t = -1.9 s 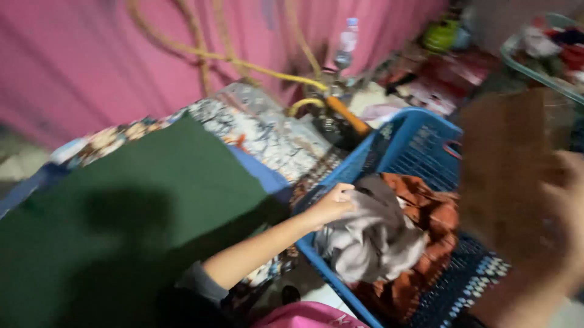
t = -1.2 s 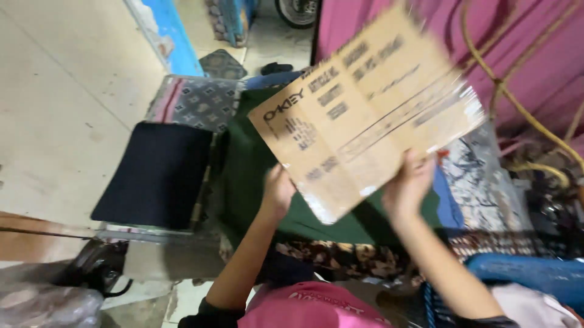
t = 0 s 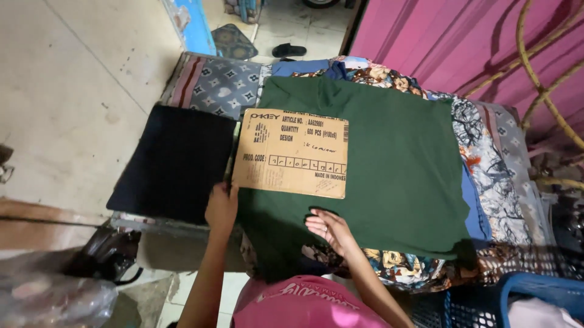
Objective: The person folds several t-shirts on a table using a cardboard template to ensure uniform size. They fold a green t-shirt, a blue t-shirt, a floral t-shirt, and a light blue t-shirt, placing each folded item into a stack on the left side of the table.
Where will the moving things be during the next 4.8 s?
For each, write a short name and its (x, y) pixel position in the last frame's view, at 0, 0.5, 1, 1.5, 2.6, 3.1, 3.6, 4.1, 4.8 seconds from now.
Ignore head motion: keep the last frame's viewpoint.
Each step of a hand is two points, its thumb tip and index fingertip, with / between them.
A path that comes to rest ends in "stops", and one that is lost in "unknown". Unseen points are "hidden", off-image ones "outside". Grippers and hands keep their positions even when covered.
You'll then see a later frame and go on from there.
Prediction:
green t-shirt: (365, 169) (359, 169) (363, 180) (361, 167) (350, 146) (349, 148) (354, 149) (363, 148) (361, 146)
cardboard folding template: (292, 153) (291, 141) stops
left hand: (238, 186)/(226, 189) (252, 240)/(248, 243) (266, 259)/(268, 265) (232, 239)/(232, 240) (305, 176)/(322, 165) (300, 180)/(323, 168) (311, 186)/(319, 165) (278, 104)/(268, 107) (282, 111)/(270, 104)
right hand: (319, 212)/(312, 211) (329, 255)/(322, 253) (339, 254)/(325, 248) (453, 230)/(441, 225) (453, 200)/(461, 191) (466, 203)/(464, 203) (444, 176)/(442, 171) (296, 127)/(301, 122) (316, 113)/(324, 108)

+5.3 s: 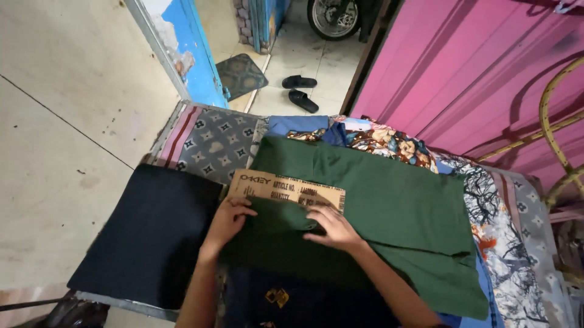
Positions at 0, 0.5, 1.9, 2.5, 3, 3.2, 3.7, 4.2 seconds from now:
green t-shirt: (356, 219) (349, 222) (342, 247) (342, 234) (348, 246) (348, 247) (340, 245) (346, 238)
left hand: (244, 208)/(255, 207) (290, 152)/(292, 141) (201, 240)/(205, 238) (239, 253)/(223, 234) (229, 254)/(234, 238) (235, 265)/(241, 253) (240, 278)/(245, 269) (254, 198)/(245, 186)
right hand: (309, 228)/(310, 213) (409, 177)/(408, 157) (474, 278)/(478, 255) (437, 235)/(442, 222) (291, 243)/(287, 216) (296, 266)/(292, 240) (296, 274)/(286, 259) (305, 210)/(313, 205)

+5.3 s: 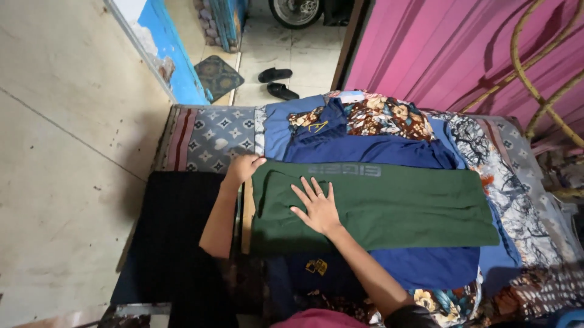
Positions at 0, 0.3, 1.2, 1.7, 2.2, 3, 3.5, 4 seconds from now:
green t-shirt: (365, 207) (369, 207) (356, 207) (348, 208) (332, 208) (300, 201) (298, 207) (322, 208)
cardboard folding template: (247, 214) (247, 214) (247, 214) (247, 214) (247, 214) hidden hidden outside
left hand: (265, 160)/(256, 166) (303, 185)/(295, 172) (308, 201)/(300, 177) (402, 201)/(397, 185) (455, 199)/(436, 189) (258, 198)/(249, 186) (253, 202)/(239, 205) (280, 211)/(267, 214)
right hand: (291, 209)/(291, 185) (295, 207)/(293, 186) (456, 209)/(460, 201) (464, 210)/(467, 222) (433, 215)/(436, 210) (324, 241)/(332, 234) (370, 226)/(368, 224) (388, 209)/(389, 203)

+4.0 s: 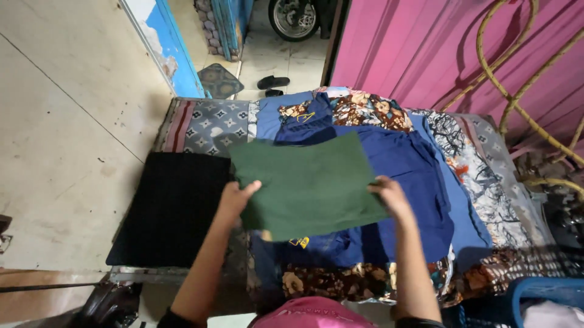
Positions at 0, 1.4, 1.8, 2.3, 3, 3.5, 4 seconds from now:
green t-shirt: (306, 185) (352, 219) (359, 233) (358, 233) (362, 229) (366, 225) (365, 223)
cardboard folding template: (266, 235) hidden hidden hidden hidden (332, 267) (333, 268)
left hand: (265, 182)/(254, 189) (323, 194)/(306, 189) (321, 219)/(307, 219) (322, 237)/(308, 230) (315, 250)/(321, 237) (305, 243)/(308, 236) (304, 238)/(310, 220)
right hand: (367, 188)/(370, 184) (369, 263)/(381, 257) (387, 273)/(398, 266) (370, 274)/(376, 279) (363, 279)/(367, 267) (365, 300)/(368, 295) (366, 295)/(374, 307)

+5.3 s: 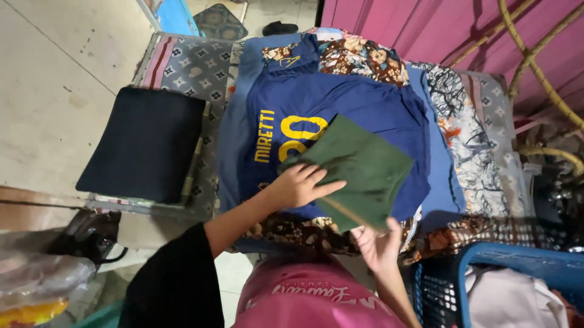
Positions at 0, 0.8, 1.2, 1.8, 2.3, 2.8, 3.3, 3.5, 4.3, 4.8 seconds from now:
green t-shirt: (354, 173) (307, 182) (307, 183) (308, 185) (307, 191) (304, 181) (302, 177) (302, 179) stops
cardboard folding template: (345, 212) (280, 155) (258, 136) (258, 133) (260, 137) (254, 131) stops
left hand: (324, 187)/(344, 185) (260, 172)/(253, 176) (262, 167)/(254, 160) (253, 156)/(252, 159) (258, 164)/(252, 169) (252, 207)/(249, 195) (244, 189)/(238, 187) (239, 177)/(234, 177) (253, 165)/(242, 162) (261, 168)/(256, 170)
right hand: (387, 223)/(373, 211) (354, 189)/(355, 186) (352, 185)/(359, 180) (277, 137)/(275, 130) (276, 138)/(278, 142) (275, 137)/(276, 136) (273, 136)/(275, 135) (273, 136)/(277, 131) (288, 165)/(292, 142) (350, 187)/(362, 187)

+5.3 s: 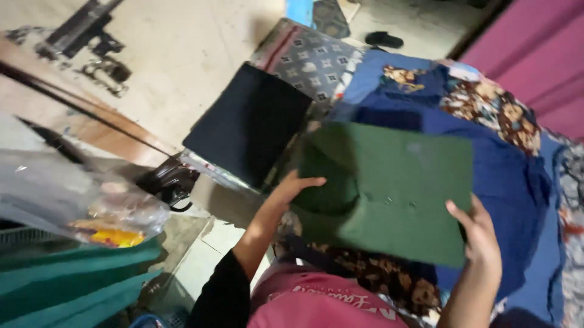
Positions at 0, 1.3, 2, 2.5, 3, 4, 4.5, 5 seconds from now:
green t-shirt: (383, 191) (223, 109) (226, 103) (235, 115) (236, 121) (244, 122) stops
cardboard folding template: hidden hidden hidden hidden hidden (122, 270) (393, 184) (389, 169)
left hand: (322, 181)/(324, 173) (220, 151)/(219, 149) (223, 134)/(206, 118) (221, 171)/(228, 174) (221, 172)/(227, 174) (118, 327)/(130, 326) (333, 163)/(332, 163) (330, 142)/(329, 149)
right hand: (445, 203)/(451, 187) (255, 89)/(248, 68) (234, 106)/(230, 91) (273, 75)/(276, 69) (276, 79)/(286, 78) (339, 108)/(339, 106) (448, 224)/(439, 218) (426, 226)/(439, 215)

